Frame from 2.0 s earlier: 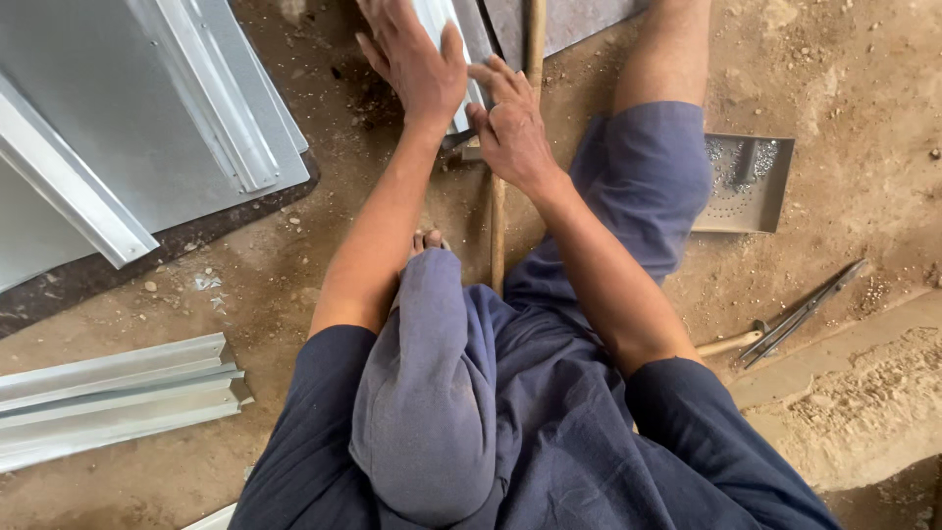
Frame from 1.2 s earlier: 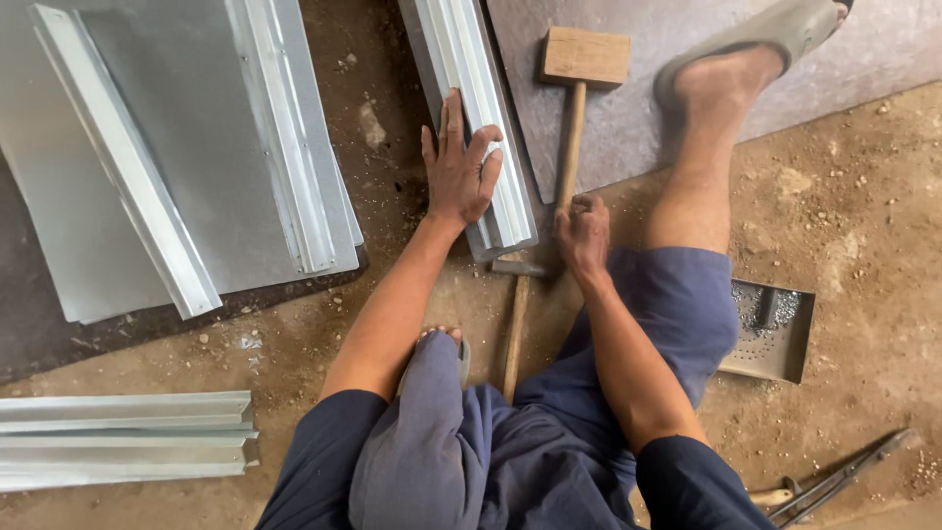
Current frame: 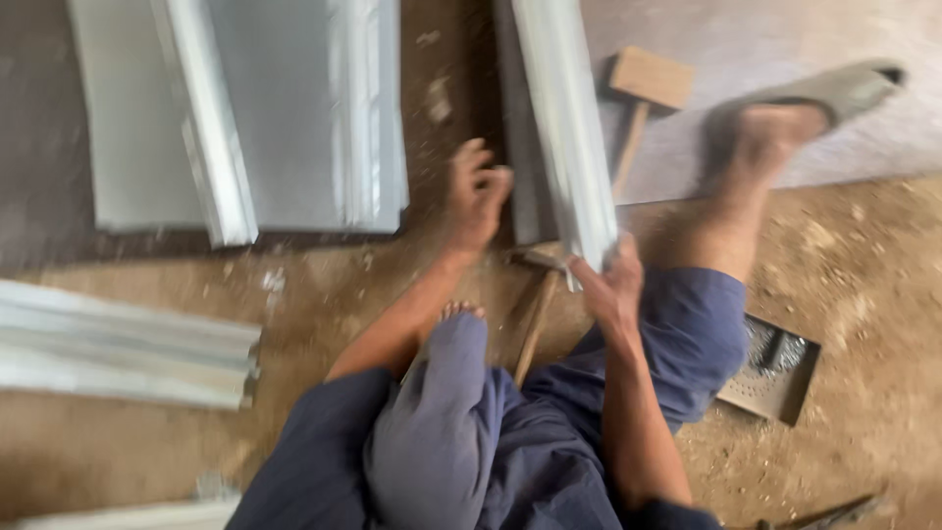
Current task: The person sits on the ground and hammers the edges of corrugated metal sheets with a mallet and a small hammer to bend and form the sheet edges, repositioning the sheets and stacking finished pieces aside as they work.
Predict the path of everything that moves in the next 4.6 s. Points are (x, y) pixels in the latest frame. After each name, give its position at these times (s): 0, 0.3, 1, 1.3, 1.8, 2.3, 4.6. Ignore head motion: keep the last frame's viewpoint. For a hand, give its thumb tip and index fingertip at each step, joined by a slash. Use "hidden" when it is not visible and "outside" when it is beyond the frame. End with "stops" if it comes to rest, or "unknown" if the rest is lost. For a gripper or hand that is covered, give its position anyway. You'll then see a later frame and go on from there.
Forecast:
wooden mallet: (642, 106) (642, 106) (642, 106) (642, 106) (642, 106) (642, 106) (631, 186)
folded metal channel strip: (567, 125) (430, 153) (153, 380) (183, 390) (183, 390) hidden hidden
folded metal channel strip: (132, 518) (132, 518) (132, 518) outside outside (30, 467) (563, 169)
left hand: (503, 175)/(476, 143) (461, 197)/(391, 158) (123, 358)/(84, 386) (170, 506)/outside (195, 508)/outside (111, 432)/(39, 493) (561, 123)/(552, 107)
right hand: (572, 257)/(599, 230) (467, 306)/(498, 237) (551, 295)/(549, 287) (633, 294)/(633, 299) (630, 283)/(632, 287) (608, 295)/(605, 294) (613, 220)/(612, 251)

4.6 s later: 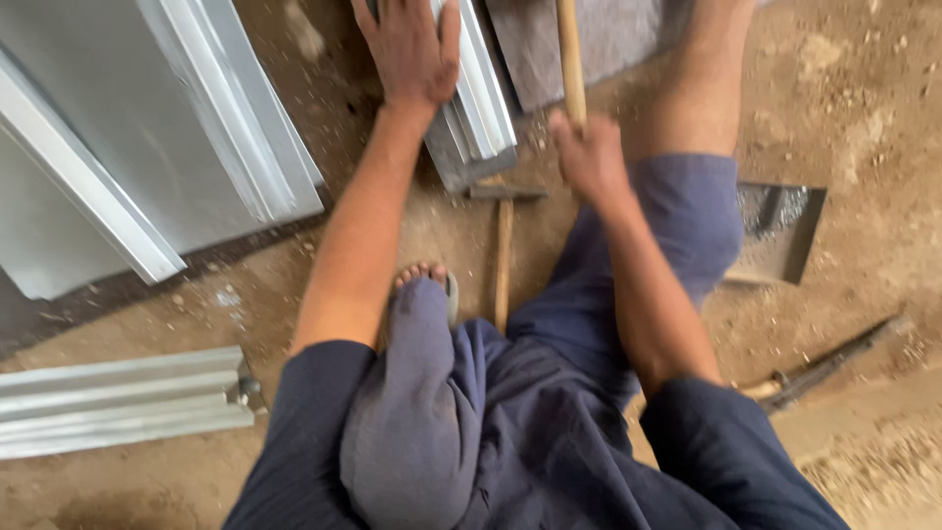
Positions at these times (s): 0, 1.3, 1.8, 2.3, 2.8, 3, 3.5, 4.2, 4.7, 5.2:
wooden mallet: (570, 59) (566, 57) (583, 117) (577, 118) outside outside outside outside outside (558, 49)
folded metal channel strip: (474, 71) (476, 67) (476, 63) (476, 59) outside outside outside outside outside outside
right hand: (554, 115)/(563, 152) (563, 123)/(556, 164) (580, 209)/(574, 245) (582, 228)/(575, 262) (540, 39)/(544, 83) outside/(528, 29) outside outside outside (517, 91)/(550, 63)

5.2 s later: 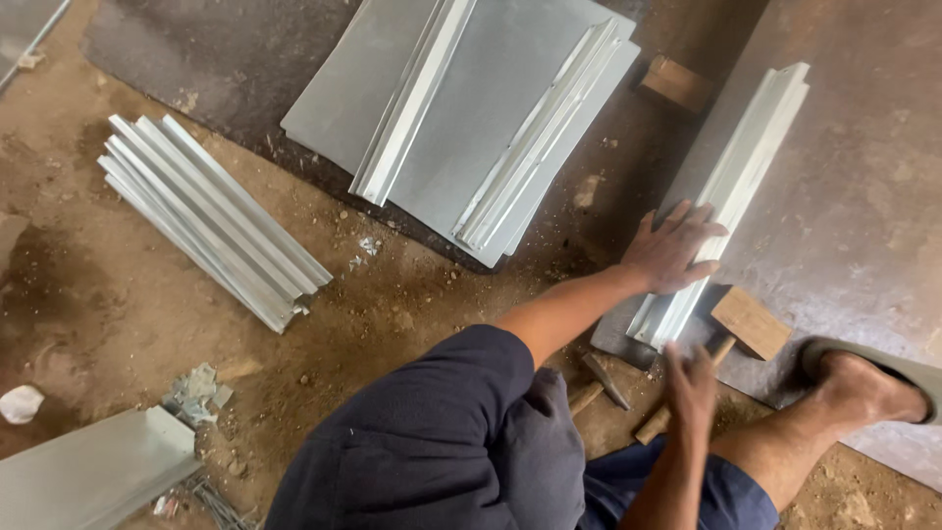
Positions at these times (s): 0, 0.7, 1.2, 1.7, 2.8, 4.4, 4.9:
wooden mallet: (732, 342) (732, 342) (732, 342) (730, 356) (698, 394) (693, 408) (722, 339)
folded metal channel strip: (724, 203) (861, 371) (685, 286) (670, 307) (712, 224) (678, 332) (722, 267)
left hand: (718, 265)/(722, 231) (805, 319)/(848, 308) (709, 223)/(696, 202) (701, 279)/(711, 232) (691, 293)/(702, 271) (682, 290)/(693, 265) (690, 290)/(697, 274)
right hand: (670, 349)/(694, 354) (813, 407)/outside (605, 351)/(650, 341) (661, 410)/(693, 390) (647, 424)/(633, 443) (646, 468)/(625, 476) (684, 406)/(659, 422)

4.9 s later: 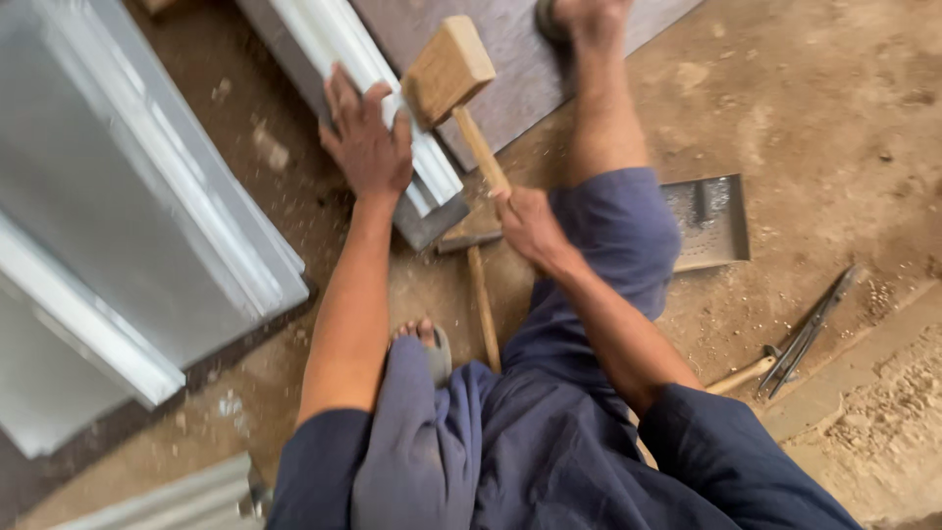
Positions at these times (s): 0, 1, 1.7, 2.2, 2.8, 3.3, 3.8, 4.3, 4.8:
wooden mallet: (461, 110) (806, 162) hidden hidden (790, 163) stops
folded metal channel strip: (368, 81) (336, 29) (109, 418) outside outside hidden hidden hidden hidden
flat metal sheet with riveted rib: (96, 243) (96, 243) (96, 243) (96, 243) (96, 243) (163, 319) (78, 249) (214, 213) (232, 214)
metal channel strip with holes: (74, 312) (74, 312) (74, 312) (74, 312) (74, 312) (118, 352) (30, 300) (121, 263) (85, 254)
left hand: (399, 111)/(389, 92) (405, 116)/(370, 83) (162, 395)/(109, 420) outside (143, 431)/(114, 436) (168, 353)/(105, 371) (138, 386)/(81, 379) (225, 360)/(175, 356) (222, 347)/(204, 345)
right hand: (502, 188)/(508, 216) (786, 250)/(806, 254) (487, 228)/(487, 235) (490, 227)/(490, 231) (470, 250)/(473, 253) (317, 292)/(313, 269) (272, 298)/(290, 289) (445, 193)/(442, 202) (475, 177)/(471, 174)

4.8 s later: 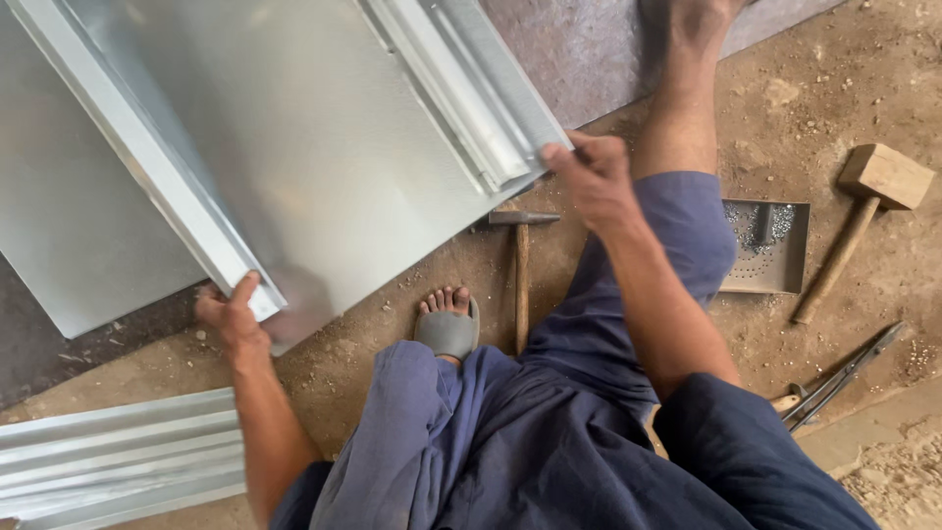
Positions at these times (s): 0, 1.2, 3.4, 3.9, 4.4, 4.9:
flat metal sheet with riveted rib: (309, 140) (547, 9) (586, 150) (589, 149) (592, 148) (586, 41)
metal channel strip with holes: (147, 155) (410, 13) (500, 175) (502, 171) (504, 166) (460, 77)
left hand: (257, 277)/(238, 271) (482, 144)/(413, 133) (506, 168)/(485, 129) unknown
right hand: (551, 153)/(546, 150) (782, 120)/(791, 114) (738, 242)/(747, 272) (742, 244)/(750, 256) (765, 209)/(772, 217) (585, 179)/(584, 180)

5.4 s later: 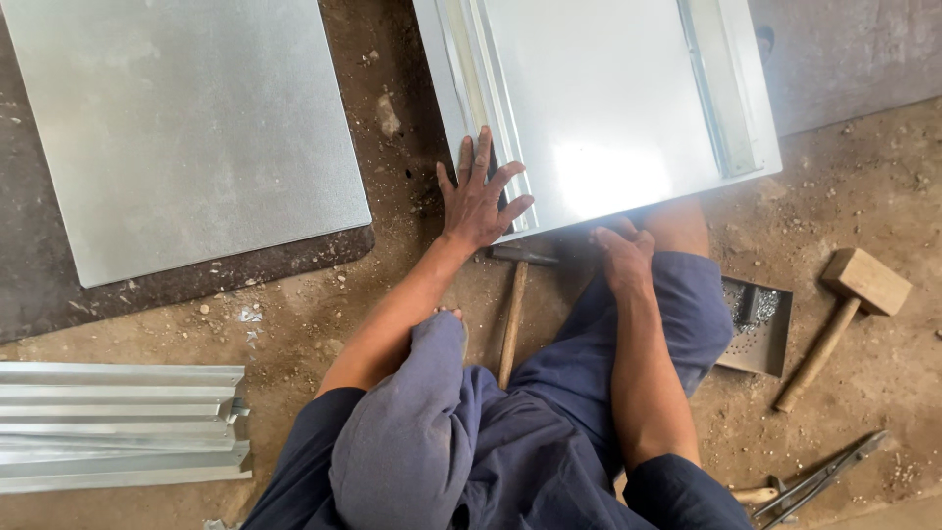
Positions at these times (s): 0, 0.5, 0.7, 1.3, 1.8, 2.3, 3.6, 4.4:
flat metal sheet with riveted rib: (603, 88) (599, 97) (598, 121) (570, 148) (597, 189) (581, 118) (553, 214) (535, 221)
metal channel strip with holes: (483, 96) (482, 110) (483, 123) (470, 136) (485, 190) (470, 137) (498, 213) (505, 220)
left hand: (531, 200)/(518, 169) (525, 234)/(526, 209) (514, 243)/(518, 213) (506, 250)/(510, 218) (507, 244)/(498, 219) (510, 238)/(504, 208) (503, 239)/(496, 231) (508, 244)/(504, 223)
right hand: (599, 227)/(602, 223) (607, 230)/(606, 225) (603, 238)/(602, 230) (590, 247)/(596, 231) (544, 276)/(542, 272) (528, 263)/(528, 259) (529, 260)/(530, 254) (519, 242)/(517, 240)

